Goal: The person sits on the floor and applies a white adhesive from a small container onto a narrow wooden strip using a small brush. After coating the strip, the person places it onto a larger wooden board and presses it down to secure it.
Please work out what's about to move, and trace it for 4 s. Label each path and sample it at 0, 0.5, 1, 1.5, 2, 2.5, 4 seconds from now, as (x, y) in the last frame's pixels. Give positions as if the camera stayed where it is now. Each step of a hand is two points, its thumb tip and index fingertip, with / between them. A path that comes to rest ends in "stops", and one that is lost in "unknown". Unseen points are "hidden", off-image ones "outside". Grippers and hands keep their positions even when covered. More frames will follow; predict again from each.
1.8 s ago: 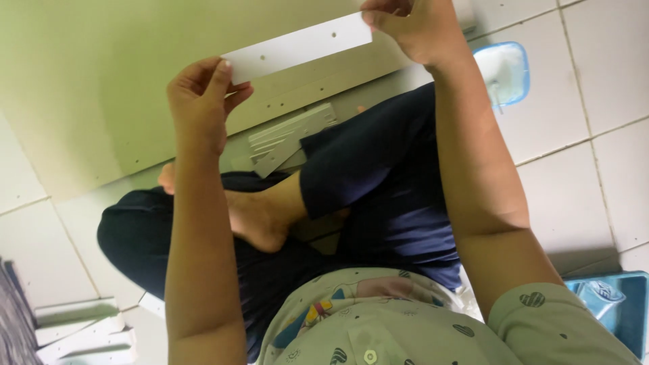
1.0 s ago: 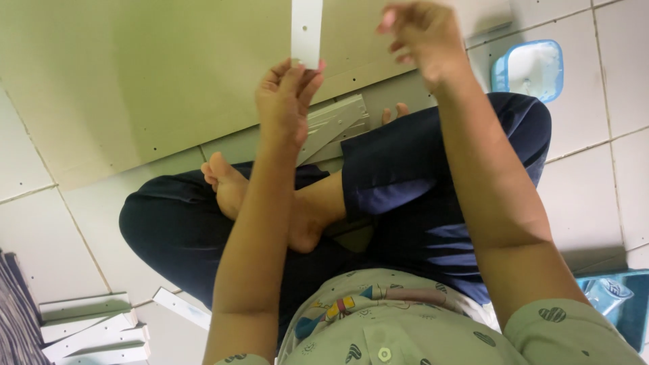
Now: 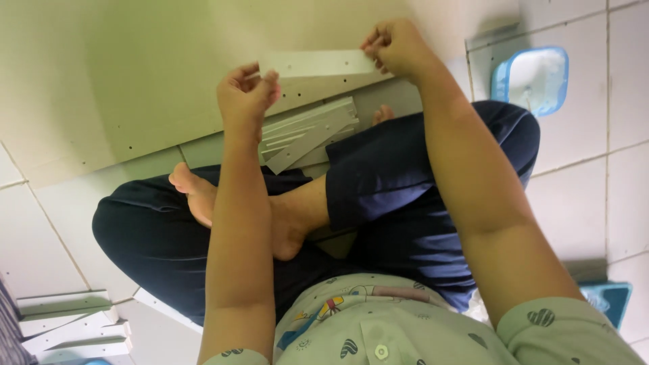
white wooden strip with two holes: (318, 64) (323, 67) (325, 61) (326, 60) (324, 90) stops
left hand: (271, 71)/(261, 66) (261, 99)/(273, 85) (254, 91)/(256, 75) (255, 91)/(256, 75) (276, 93)/(274, 92) (279, 99)/(276, 96) (280, 101)/(275, 102)
right hand: (369, 51)/(364, 53) (371, 54)/(368, 55) (373, 49)/(370, 52) (375, 48)/(371, 52) (363, 69)/(359, 73) (362, 78)/(362, 73) (360, 77)/(364, 70)

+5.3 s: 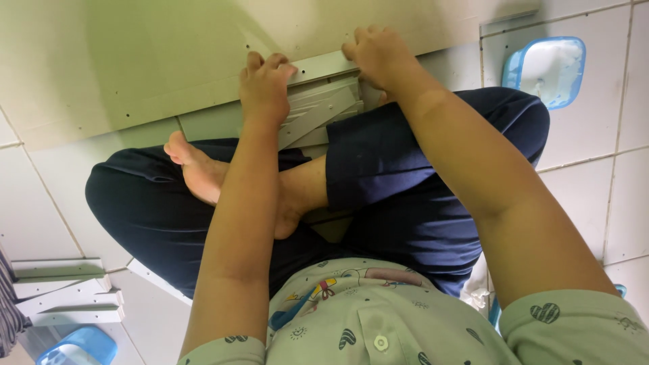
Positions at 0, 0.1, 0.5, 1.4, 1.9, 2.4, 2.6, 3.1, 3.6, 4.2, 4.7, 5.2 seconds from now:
white wooden strip with two holes: (314, 117) (314, 117) (314, 117) (314, 117) (314, 117) (314, 117) (314, 117) (314, 117) (314, 117) (314, 117) (314, 117) (319, 103)
left hand: (269, 93)/(293, 74) (270, 95)/(293, 78) (291, 97)/(301, 66) (280, 102)/(287, 64) (292, 98)/(300, 69) (292, 101)/(298, 70) (291, 100)/(297, 72) (297, 98)/(299, 72) (302, 101)/(303, 72) (299, 103)/(302, 74) (316, 110)/(309, 89) (312, 117)/(308, 100)
right hand: (369, 69)/(353, 52) (372, 68)/(349, 56) (355, 75)/(316, 65) (381, 90)/(335, 56) (391, 102)/(349, 46) (391, 106)/(356, 42) (390, 94)/(350, 54) (383, 99)/(342, 57) (379, 100)/(334, 58) (363, 87)/(331, 60) (338, 79)/(333, 74) (343, 94)/(344, 92)

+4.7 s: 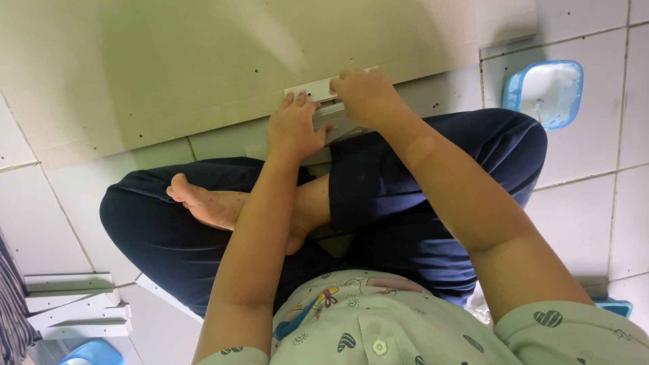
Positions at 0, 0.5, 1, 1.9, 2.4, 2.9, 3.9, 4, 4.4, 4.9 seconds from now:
white wooden strip with two holes: (333, 126) (327, 127) (331, 78) (541, 58) (631, 89) (608, 56) (600, 58) (600, 58) (618, 84) (616, 99)
small thin glue brush: (538, 111) (538, 111) (538, 111) (538, 111) (538, 111) (560, 118) (570, 90) (573, 97) outside (645, 111)
left hand: (324, 129)/(316, 108) (320, 136)/(315, 119) (284, 86)/(281, 79) (442, 76)/(443, 52) (532, 97)/(528, 70) (521, 81)/(516, 61) (511, 80)/(509, 63) (513, 79)/(509, 64) (534, 93)/(528, 84) (530, 106)/(526, 81)
right hand: (345, 100)/(340, 95) (349, 114)/(350, 112) (375, 52)/(371, 56) (582, 62)/(595, 60) (597, 131)/(613, 119) (571, 125)/(573, 122) (594, 97)/(589, 104) (604, 107)/(598, 116) outside outside

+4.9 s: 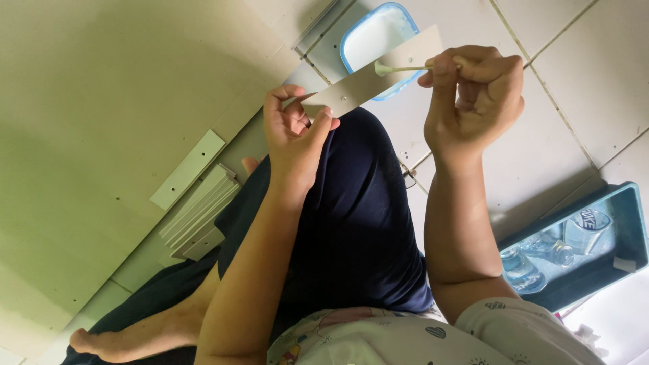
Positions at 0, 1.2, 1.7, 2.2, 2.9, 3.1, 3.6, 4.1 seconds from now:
white wooden strip with two holes: (376, 78) (373, 70) (373, 64) (364, 61) (372, 66) (371, 67) (368, 63) (343, 51)
small thin glue brush: (418, 68) (441, 57) (415, 66) (391, 77) (416, 59) (423, 46) (421, 49) (433, 34)
left hand: (328, 112)/(304, 94) (325, 109)/(330, 78) (326, 107)/(329, 78) (327, 107)/(328, 79) (326, 107)/(329, 79) (326, 107)/(331, 81) (326, 107)/(328, 78) (307, 98)/(306, 76)
right hand: (448, 58)/(464, 80) (480, 47)/(491, 73) (443, 70)/(452, 99) (414, 80)/(426, 108) (464, 38)/(479, 56) (459, 28)/(475, 47) (466, 23)/(478, 41) (474, 25)/(474, 42)

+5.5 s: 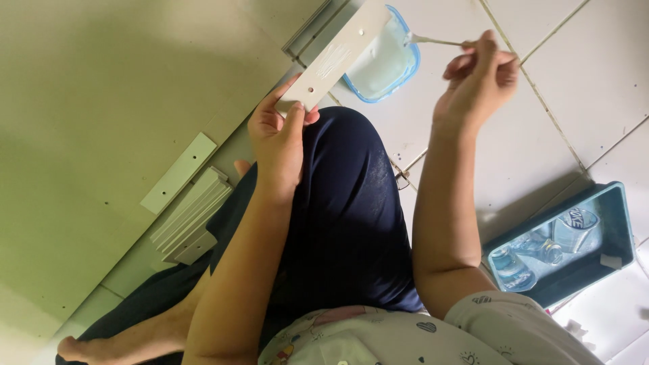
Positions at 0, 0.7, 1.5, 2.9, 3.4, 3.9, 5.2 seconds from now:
white wooden strip with two holes: (336, 61) (345, 72) (342, 69) (356, 76) (354, 74) (353, 71) (364, 73)
small thin glue brush: (449, 43) (391, 64) (397, 67) (380, 75) (380, 76) (384, 78) (417, 46)
left hand: (298, 104)/(301, 79) (305, 114)/(310, 83) (303, 113)/(305, 83) (309, 115)/(312, 89) (309, 114)/(312, 89) (310, 112)/(312, 87) (316, 113)/(320, 86)
right hand: (487, 36)/(482, 61) (411, 43)/(434, 60) (432, 74)/(450, 79) (422, 46)/(436, 64) (418, 50)/(433, 64) (421, 51)/(434, 66) (466, 19)/(480, 38)

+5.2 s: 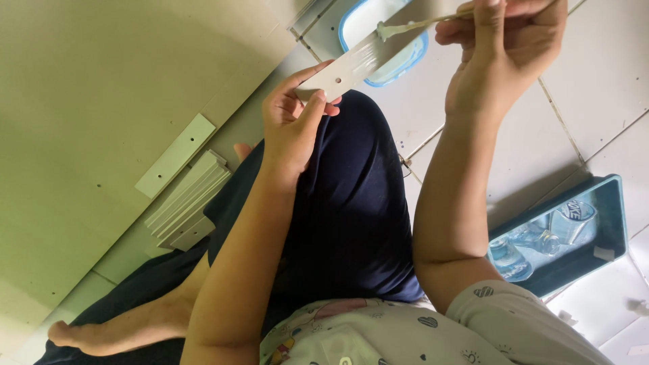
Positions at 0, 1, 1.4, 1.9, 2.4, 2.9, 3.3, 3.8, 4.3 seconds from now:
small thin glue brush: (434, 20) (440, 26) (405, 50) (392, 62) (387, 70) (384, 50) (417, 30) (420, 36) (393, 65)
right hand: outside/(500, 14) outside/(503, 19) (454, 14)/(466, 36) (433, 26)/(450, 45) (423, 37)/(442, 53) (430, 14)/(447, 33) (457, 8)/(481, 35) (464, 11)/(485, 36) (428, 49)/(457, 71)

